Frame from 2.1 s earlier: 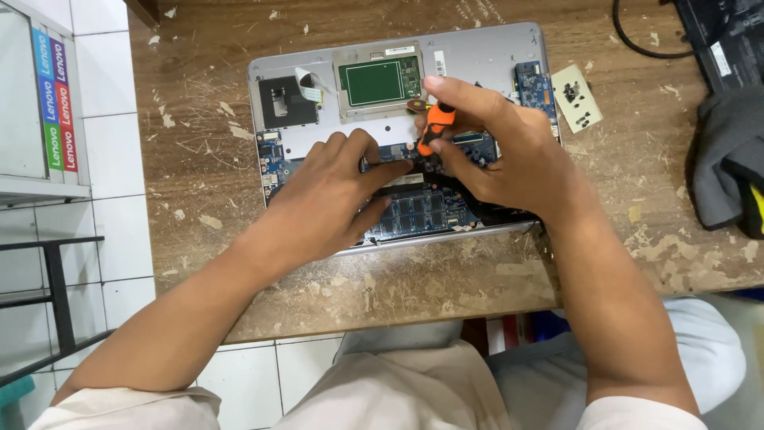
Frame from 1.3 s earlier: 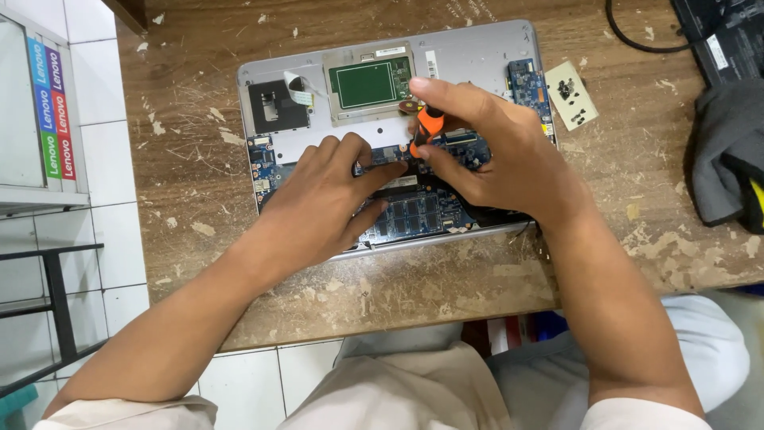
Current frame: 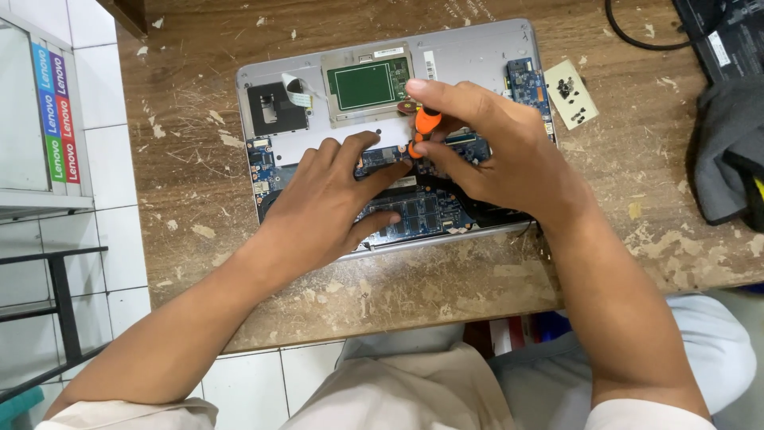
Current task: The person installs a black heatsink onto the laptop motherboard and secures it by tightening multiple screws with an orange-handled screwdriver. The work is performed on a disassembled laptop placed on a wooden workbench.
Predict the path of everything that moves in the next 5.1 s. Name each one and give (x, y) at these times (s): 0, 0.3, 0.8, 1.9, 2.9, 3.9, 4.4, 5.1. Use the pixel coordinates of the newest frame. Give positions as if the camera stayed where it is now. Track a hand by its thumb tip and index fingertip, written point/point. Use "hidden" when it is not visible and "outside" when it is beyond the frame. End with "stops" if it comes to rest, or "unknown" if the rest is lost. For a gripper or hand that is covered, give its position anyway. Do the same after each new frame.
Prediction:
orange-handled screwdriver: (424, 128) (424, 128) (424, 129) (427, 129) (427, 127) (424, 133) (430, 126) (382, 167)
left hand: (397, 215)/(404, 164) (396, 216)/(404, 164) (398, 216)/(405, 165) (398, 216)/(404, 165) (399, 214)/(401, 163) (400, 216)/(395, 158) (388, 207)/(374, 150) (359, 194)/(352, 184)
right hand: (418, 146)/(418, 91) (419, 143)/(419, 91) (416, 145)/(416, 94) (422, 151)/(425, 93) (415, 146)/(421, 85) (408, 161)/(413, 103) (413, 157)/(431, 97) (379, 189)/(380, 130)

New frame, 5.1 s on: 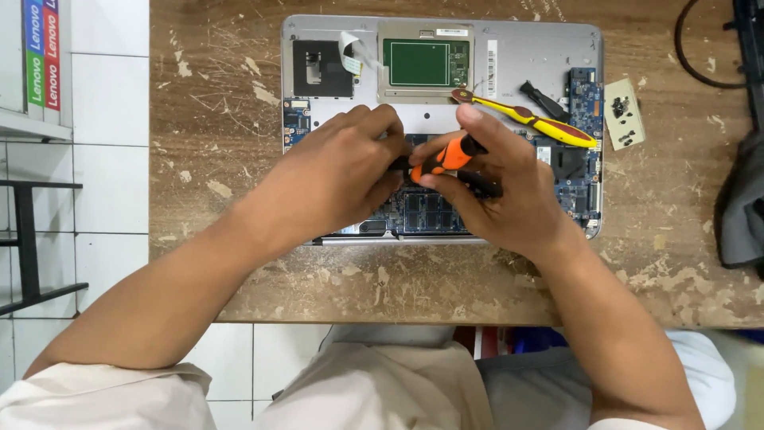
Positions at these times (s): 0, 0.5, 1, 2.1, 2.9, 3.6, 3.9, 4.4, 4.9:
orange-handled screwdriver: (446, 158) (434, 169) (426, 171) (426, 171) (432, 169) (424, 180) (425, 177) (431, 171) (436, 168)
left hand: (400, 180)/(393, 168) (398, 172)/(386, 176) (398, 171)/(386, 174) (394, 168)/(387, 171) (407, 188)/(405, 171) (404, 186)/(395, 190) (407, 182)/(397, 191) (408, 182)/(404, 186) (410, 187)/(399, 190)
right hand: (430, 179)/(465, 119) (430, 185)/(443, 138) (407, 198)/(428, 136) (423, 188)/(427, 147) (415, 189)/(442, 141) (433, 186)/(429, 160) (421, 188)/(432, 163) (413, 190)/(440, 156) (421, 192)/(450, 161)

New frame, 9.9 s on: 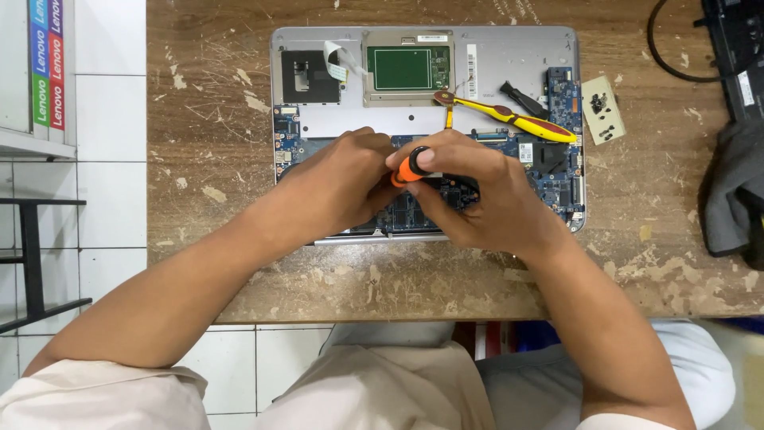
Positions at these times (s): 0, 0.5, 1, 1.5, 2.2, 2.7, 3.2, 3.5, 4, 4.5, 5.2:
left hand: (390, 184)/(383, 187) (395, 188)/(387, 190) (393, 186)/(381, 189) (397, 187)/(389, 190) (388, 188)/(389, 185) (333, 164)/(345, 164) (294, 161)/(316, 167) (300, 161)/(313, 169) (298, 181)/(297, 180) (300, 178)/(295, 177) (373, 171)/(380, 173)
right hand: (413, 185)/(421, 160) (407, 186)/(418, 157) (404, 186)/(421, 164) (412, 186)/(412, 165) (411, 187)/(425, 157) (414, 184)/(438, 158) (413, 180)/(435, 153) (413, 179)/(428, 152) (411, 177)/(428, 148) (405, 181)/(429, 140) (408, 181)/(431, 141)

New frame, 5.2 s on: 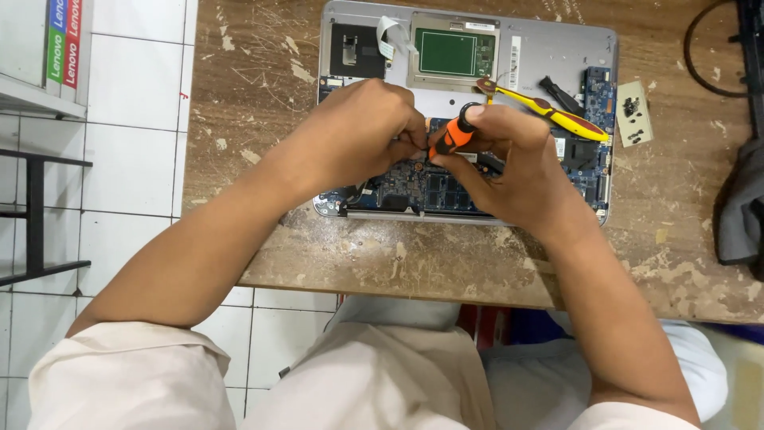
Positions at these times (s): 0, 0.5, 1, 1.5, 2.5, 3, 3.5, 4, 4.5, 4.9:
orange-handled screwdriver: (451, 136) (454, 137) (463, 138) (451, 141) (456, 140) (462, 138) (470, 141) stops
left hand: (409, 150)/(415, 152) (417, 164)/(421, 163) (422, 165)/(421, 162) (421, 167)/(422, 165) (418, 176)/(418, 166) (426, 171)/(428, 164) (427, 171)/(426, 166) (429, 172)/(428, 165) (419, 176)/(426, 166) (409, 175)/(429, 161)
right hand: (445, 161)/(481, 121) (441, 162)/(476, 124) (450, 163)/(484, 124) (448, 163)/(471, 125) (445, 162)/(465, 122) (448, 160)/(470, 112) (449, 158)/(483, 109) (452, 164)/(484, 119) (453, 159)/(483, 123) (454, 156)/(487, 116)

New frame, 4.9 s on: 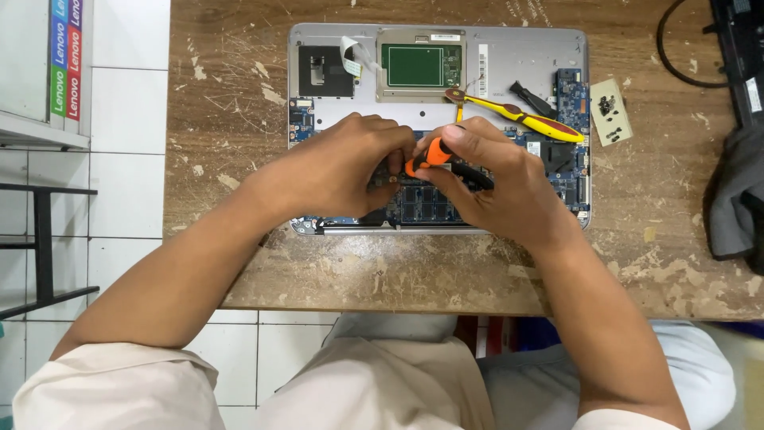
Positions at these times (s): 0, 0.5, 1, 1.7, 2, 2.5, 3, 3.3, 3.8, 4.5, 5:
orange-handled screwdriver: (431, 154) (434, 152) (432, 153) (418, 167) (421, 157) (417, 157) (415, 154) (411, 157) (409, 160) (417, 152) (410, 157)
left hand: (383, 189)/(401, 173) (383, 188)/(401, 174) (386, 186)/(399, 175) (397, 178)/(398, 177) (399, 178)/(401, 176) (398, 183)/(398, 180) (399, 180)/(401, 175) (398, 183)/(402, 176) (400, 183)/(402, 174) (395, 181)/(399, 175) (392, 182)/(397, 175)
right hand: (421, 168)/(441, 129) (421, 167)/(448, 122) (420, 167)/(443, 125) (413, 179)/(418, 156) (417, 174)/(424, 144) (415, 172)/(415, 136) (413, 169)/(412, 130) (413, 173)/(403, 133) (415, 175)/(403, 136) (411, 172)/(409, 129) (411, 180)/(407, 138)

